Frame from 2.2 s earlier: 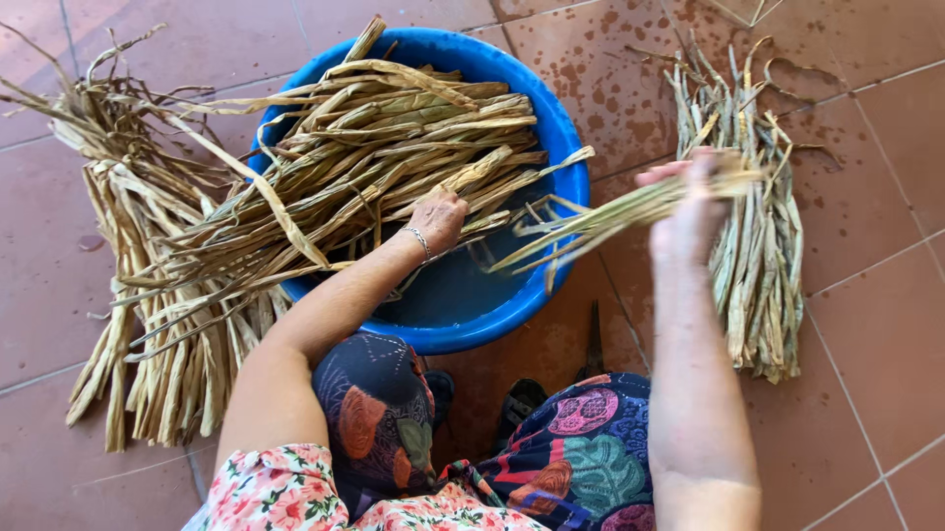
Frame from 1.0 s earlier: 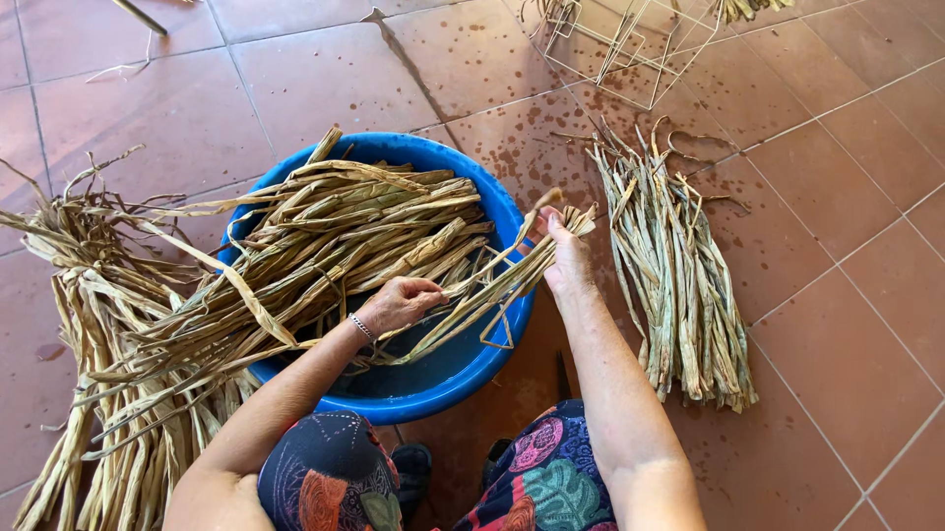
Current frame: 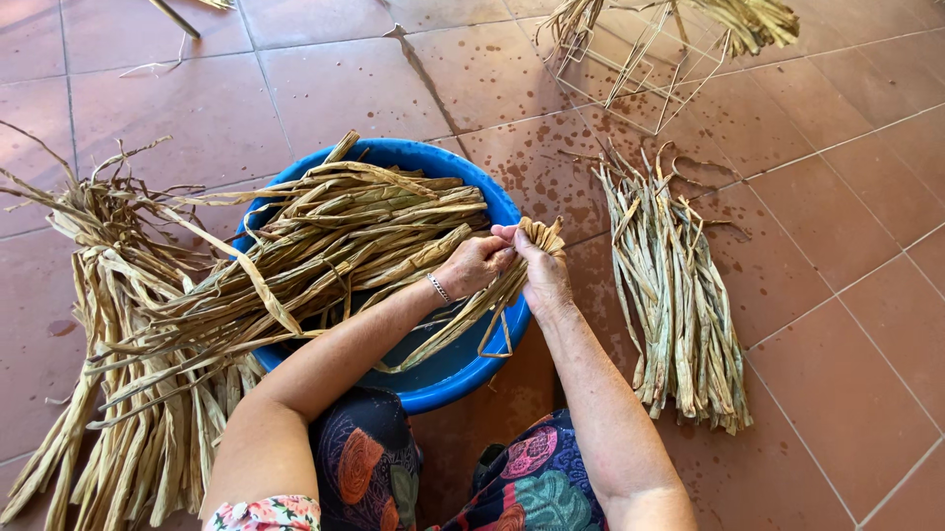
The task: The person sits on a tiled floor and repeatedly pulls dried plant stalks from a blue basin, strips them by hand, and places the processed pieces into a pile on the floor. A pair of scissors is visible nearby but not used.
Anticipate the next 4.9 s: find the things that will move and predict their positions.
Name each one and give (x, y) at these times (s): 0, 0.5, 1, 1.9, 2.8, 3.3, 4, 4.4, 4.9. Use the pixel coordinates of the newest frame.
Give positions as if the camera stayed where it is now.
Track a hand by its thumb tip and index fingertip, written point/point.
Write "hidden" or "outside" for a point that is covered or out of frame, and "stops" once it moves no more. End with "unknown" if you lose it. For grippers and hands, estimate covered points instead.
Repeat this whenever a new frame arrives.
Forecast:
bunch of tan dried stalks: (489, 299) (516, 263) (557, 260) (572, 255) (502, 292) (506, 296) (536, 255) (571, 262) (579, 256)
left hand: (512, 251)/(513, 251) (498, 267)/(502, 275) (484, 296)/(474, 301) (424, 293)/(422, 296) (506, 247)/(507, 248) (526, 237)/(529, 245) (519, 260)/(523, 279) (512, 277)/(509, 295) (488, 279)/(484, 297)
right hand: (521, 229)/(508, 229) (576, 211)/(566, 212) (639, 220)/(632, 220) (632, 199)/(623, 199) (531, 224)/(530, 215) (535, 224)/(529, 220) (587, 211)/(577, 211) (642, 220)/(634, 220) (666, 214)/(655, 215)

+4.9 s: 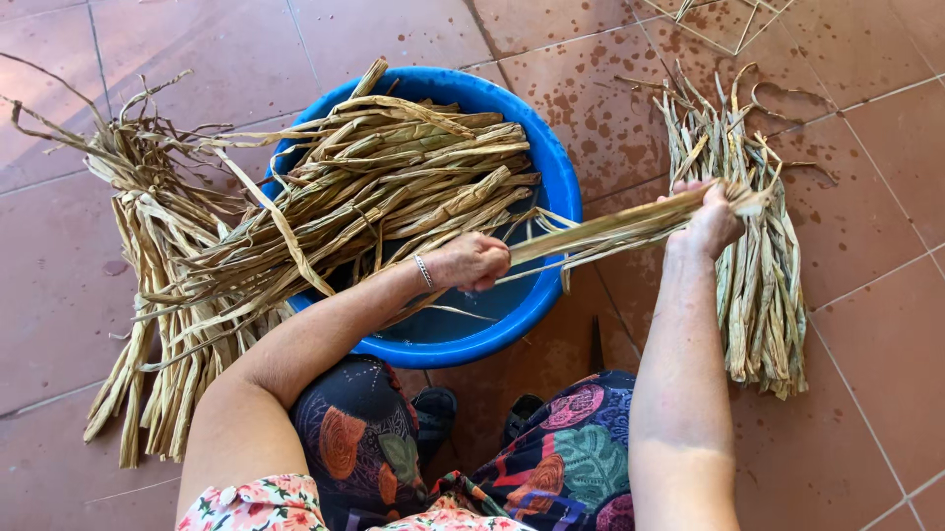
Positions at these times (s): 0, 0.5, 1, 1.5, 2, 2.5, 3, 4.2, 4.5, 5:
bunch of tan dried stalks: (613, 232) (576, 259) (554, 236) (598, 231) (631, 240) (620, 238) (565, 252) (504, 262) (534, 241) (613, 244)
left hand: (506, 259)/(500, 278) (516, 239)/(510, 258) (524, 243)/(521, 261) (525, 265)/(516, 284) (477, 276)/(470, 294) (419, 298)/(410, 300) (451, 245)/(442, 248) (524, 211)/(525, 212) (540, 223)/(536, 227) (517, 270)/(509, 274)
right hand: (725, 181)/(711, 182) (593, 180)/(582, 189) (596, 162)/(588, 166) (679, 181)/(674, 187) (748, 201)/(734, 200) (718, 182)/(701, 185) (631, 157)/(611, 192) (542, 184)/(524, 176) (589, 170)/(577, 175) (720, 206)/(717, 205)

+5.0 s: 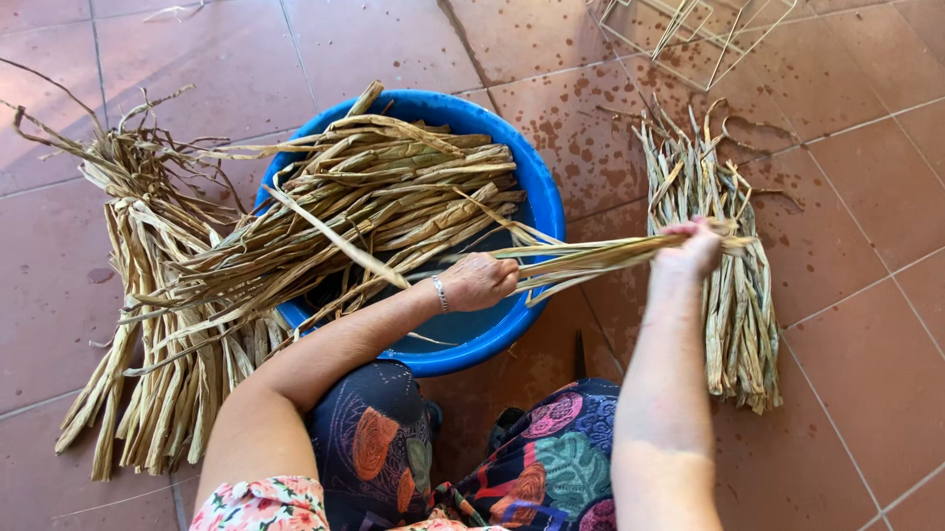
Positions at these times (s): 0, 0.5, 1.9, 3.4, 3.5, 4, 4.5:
bunch of tan dried stalks: (605, 254) (629, 263) (546, 233) (551, 231) (552, 230) (578, 232) (606, 247)
left hand: (516, 276)/(507, 279) (489, 281)/(484, 280) (466, 214)/(467, 226) (512, 233)/(512, 257) (514, 235)/(516, 256) (515, 253)/(513, 271) (484, 275)/(475, 295)
right hand: (703, 222)/(700, 221) (729, 233)/(728, 233) (498, 216)/(514, 199) (515, 209)/(534, 205) (522, 208)/(541, 204) (562, 193)/(587, 204) (628, 199)/(636, 217)

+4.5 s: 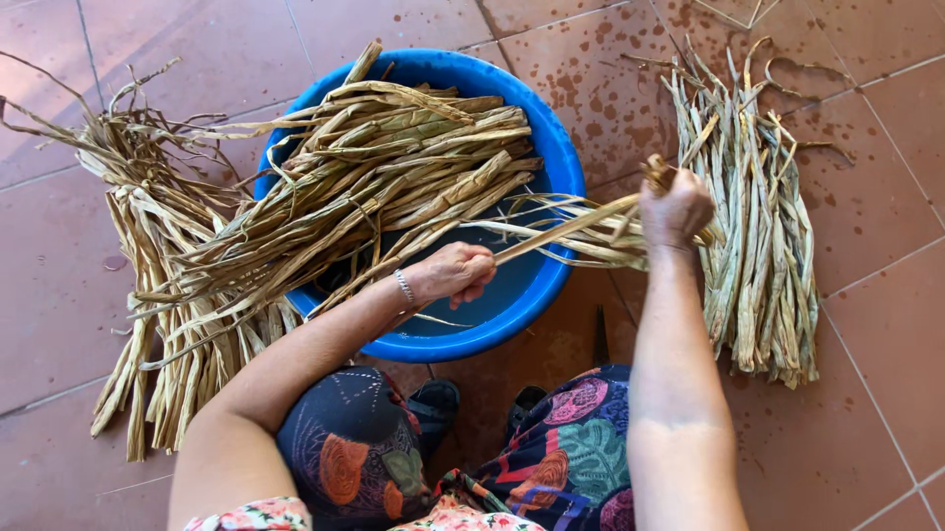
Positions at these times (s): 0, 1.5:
bunch of tan dried stalks: (628, 226) (447, 277)
left hand: (494, 261)/(484, 283) (403, 295)/(405, 287)
right hand: (654, 168)/(663, 188) (422, 269)/(425, 271)

